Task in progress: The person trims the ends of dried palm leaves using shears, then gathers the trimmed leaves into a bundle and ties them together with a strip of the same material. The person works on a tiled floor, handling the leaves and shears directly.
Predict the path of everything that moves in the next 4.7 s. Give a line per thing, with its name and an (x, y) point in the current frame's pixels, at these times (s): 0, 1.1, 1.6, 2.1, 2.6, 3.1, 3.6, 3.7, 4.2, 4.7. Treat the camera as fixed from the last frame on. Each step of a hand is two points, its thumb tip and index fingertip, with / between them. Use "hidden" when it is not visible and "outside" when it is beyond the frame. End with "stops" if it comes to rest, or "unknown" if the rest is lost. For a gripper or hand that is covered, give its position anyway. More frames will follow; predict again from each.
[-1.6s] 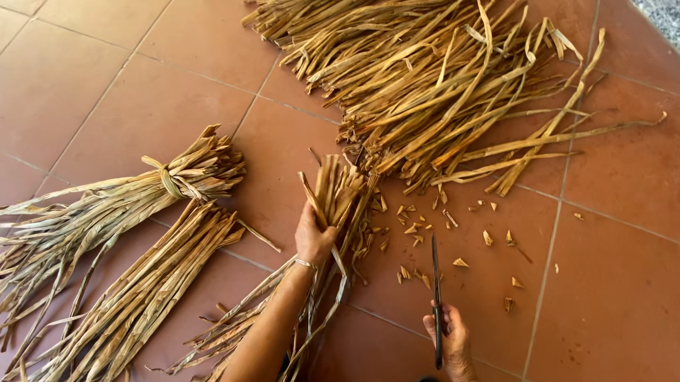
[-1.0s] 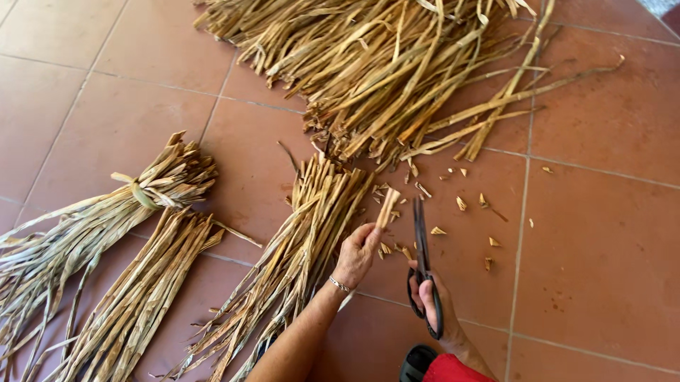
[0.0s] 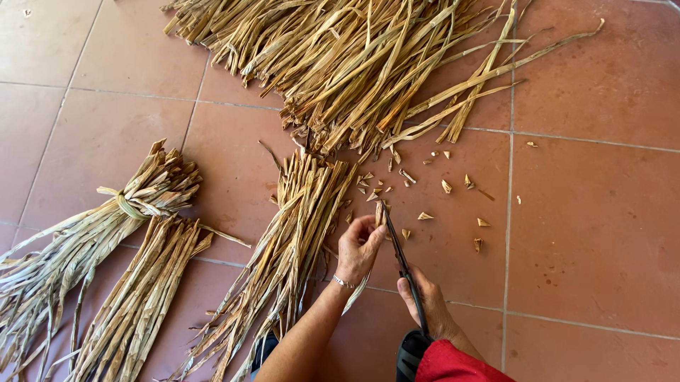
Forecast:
black metal shears: (406, 272) (405, 274) (405, 274) (428, 264) (414, 273) (407, 266) (407, 270) (408, 270) (416, 261) (416, 260)
small bunch of dried palm leaves: (368, 267) (367, 268) (370, 271) (327, 256) (314, 254) (357, 277) (362, 282) (362, 282) (332, 261) (341, 270)
left hand: (383, 230)/(379, 223) (372, 221)/(372, 221) (374, 222)/(379, 225) (321, 197)/(316, 197) (316, 195)/(308, 195) (377, 223)/(377, 223) (383, 227)/(384, 227) (384, 227)/(384, 227) (341, 203)/(332, 208) (362, 219)/(359, 223)
right hand: (400, 279)/(400, 266) (402, 289)/(407, 262) (400, 286)/(404, 272) (426, 277)/(418, 267) (411, 283)/(405, 274) (406, 281)/(400, 264) (405, 281)/(403, 262) (403, 279)/(400, 266) (412, 274)/(407, 258) (417, 269)/(407, 259)

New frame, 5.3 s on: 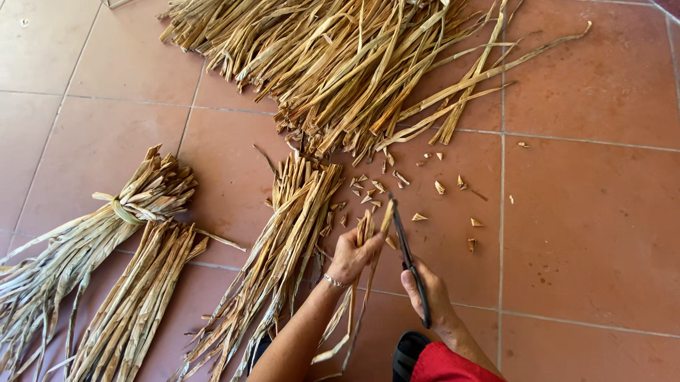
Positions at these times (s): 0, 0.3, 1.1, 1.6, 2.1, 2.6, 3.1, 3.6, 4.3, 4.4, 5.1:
small bunch of dried palm leaves: (355, 286) (360, 278) (337, 268) (315, 267) (329, 260) (353, 284) (354, 283) (337, 280) (354, 280) (353, 280) (338, 255)
left hand: (381, 237)/(381, 237) (379, 223)/(379, 223) (337, 205)/(341, 213) (323, 191)/(315, 195) (337, 203)/(335, 203) (376, 228)/(378, 231) (370, 231)/(373, 229) (365, 228)/(356, 223) (381, 229)/(381, 235) (381, 229)/(381, 235) (355, 203)/(344, 203)
right hand: (404, 272)/(406, 255) (398, 279)/(397, 258) (413, 271)/(408, 257) (407, 278)/(401, 269) (401, 278)/(395, 264) (401, 280)/(397, 264) (406, 274)/(402, 275) (411, 273)/(404, 267) (400, 278)/(403, 261) (400, 279)/(402, 262) (410, 276)/(402, 268)

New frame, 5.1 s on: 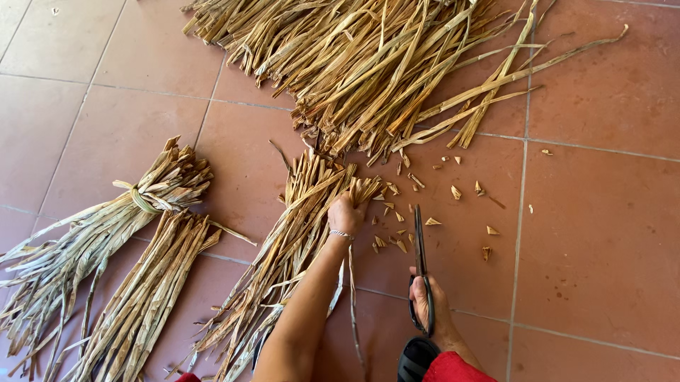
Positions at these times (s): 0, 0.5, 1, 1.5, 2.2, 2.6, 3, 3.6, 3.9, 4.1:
black metal shears: (421, 271) (412, 271) (414, 273) (425, 265) (422, 271) (409, 264) (418, 264) (406, 275) (424, 264) (430, 265)
small bunch of dried palm leaves: (345, 255) (359, 269) (375, 284) (362, 281) (327, 262) (342, 271) (353, 286) (367, 286) (350, 279) (329, 260)
left hand: (364, 202)/(354, 203) (383, 225)/(385, 215) (396, 236)/(397, 233) (377, 228)/(378, 224) (340, 205)/(331, 203) (363, 230)/(366, 227) (378, 249)/(381, 244) (390, 231)/(391, 235) (367, 224)/(366, 221) (345, 210)/(339, 209)
right hand: (418, 279)/(410, 271) (412, 283)/(410, 267) (411, 280)/(410, 268) (420, 275)/(417, 268) (418, 279)/(412, 273) (411, 273)/(403, 275) (418, 272)/(409, 258) (402, 283)/(403, 275) (418, 276)/(414, 266) (427, 277)/(421, 263)

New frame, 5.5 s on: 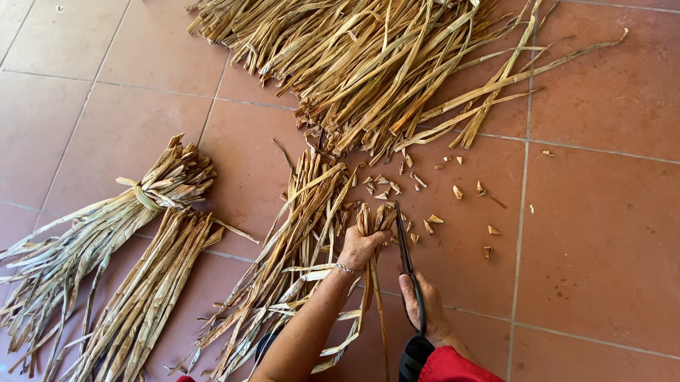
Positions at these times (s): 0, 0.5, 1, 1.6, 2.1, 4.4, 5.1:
black metal shears: (407, 267) (420, 267) (411, 258) (417, 258) (412, 266) (398, 276) (398, 276)
small bunch of dried palm leaves: (365, 276) (334, 253) (347, 271) (359, 290) (371, 277) hidden (298, 193)
left hand: (388, 235)/(388, 233) (345, 201)/(335, 199) (374, 227)/(375, 227) (387, 248)/(389, 250) (396, 226)/(398, 226) unknown
right hand: (404, 277)/(403, 270) (417, 275)/(408, 272) (410, 268)/(405, 274) (414, 268)/(413, 254) (405, 275)/(410, 261) (389, 265)/(404, 214) (381, 212)/(377, 196)

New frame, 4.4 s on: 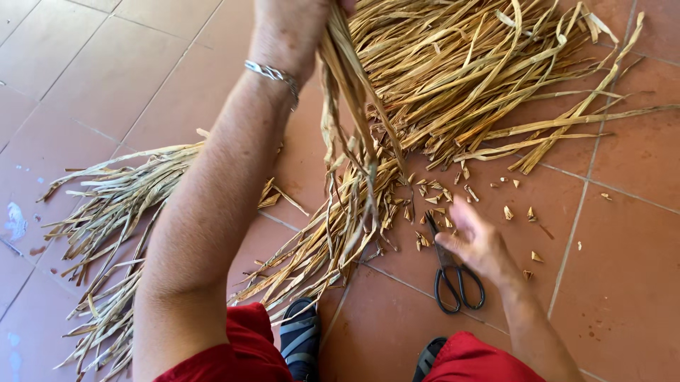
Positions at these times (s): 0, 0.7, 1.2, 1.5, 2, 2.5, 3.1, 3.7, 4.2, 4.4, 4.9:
black metal shears: (446, 260) (446, 260) (446, 260) (446, 260) (440, 251) (440, 254) (455, 249) (440, 252) (442, 243) (445, 239) (455, 245)
small bunch of dried palm leaves: hidden (365, 159) (375, 200) (381, 199) (371, 203) (370, 201) (373, 198) (374, 199) (369, 196) (370, 199) (364, 201)
right hand: (435, 243)/(454, 203) (438, 193)/(437, 177) (430, 197)/(428, 197) (428, 193)/(421, 184) (440, 272)/(454, 253) (441, 284)/(454, 257) (462, 267)/(444, 250) (431, 261)/(432, 251) (464, 259)/(427, 246) (466, 253)/(426, 241) (458, 255)/(437, 247)

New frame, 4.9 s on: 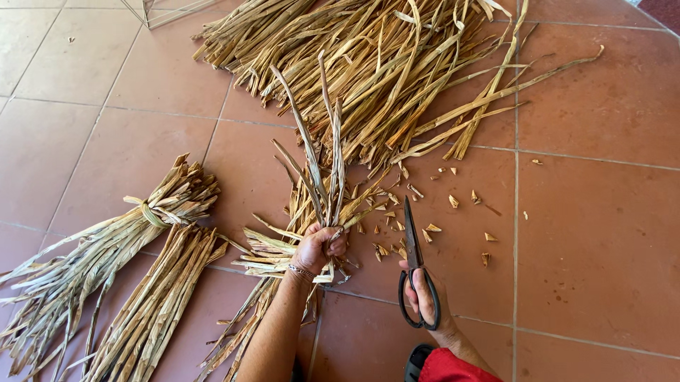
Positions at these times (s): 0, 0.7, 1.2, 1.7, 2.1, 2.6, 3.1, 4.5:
black metal shears: (414, 261) (423, 252) (423, 246) (451, 245) (454, 237) (465, 222) (470, 222) (423, 235)
small bunch of dried palm leaves: (317, 239) (317, 239) (322, 242) (333, 246) (335, 247) (336, 251) stops
left hand: (336, 229)/(338, 234) (331, 232)/(340, 236) (344, 238)/(350, 243) (356, 244)/(360, 246) (361, 248)/(364, 249) (363, 255)/(364, 258) (361, 258)/(363, 263) (373, 243)/(374, 243)
right hand: (420, 270)/(401, 264) (424, 259)/(413, 257) (426, 260)/(415, 246) (455, 269)/(445, 232) (448, 255)/(446, 230) (453, 239)/(459, 213) (460, 237)/(460, 214) (412, 262)/(432, 225)

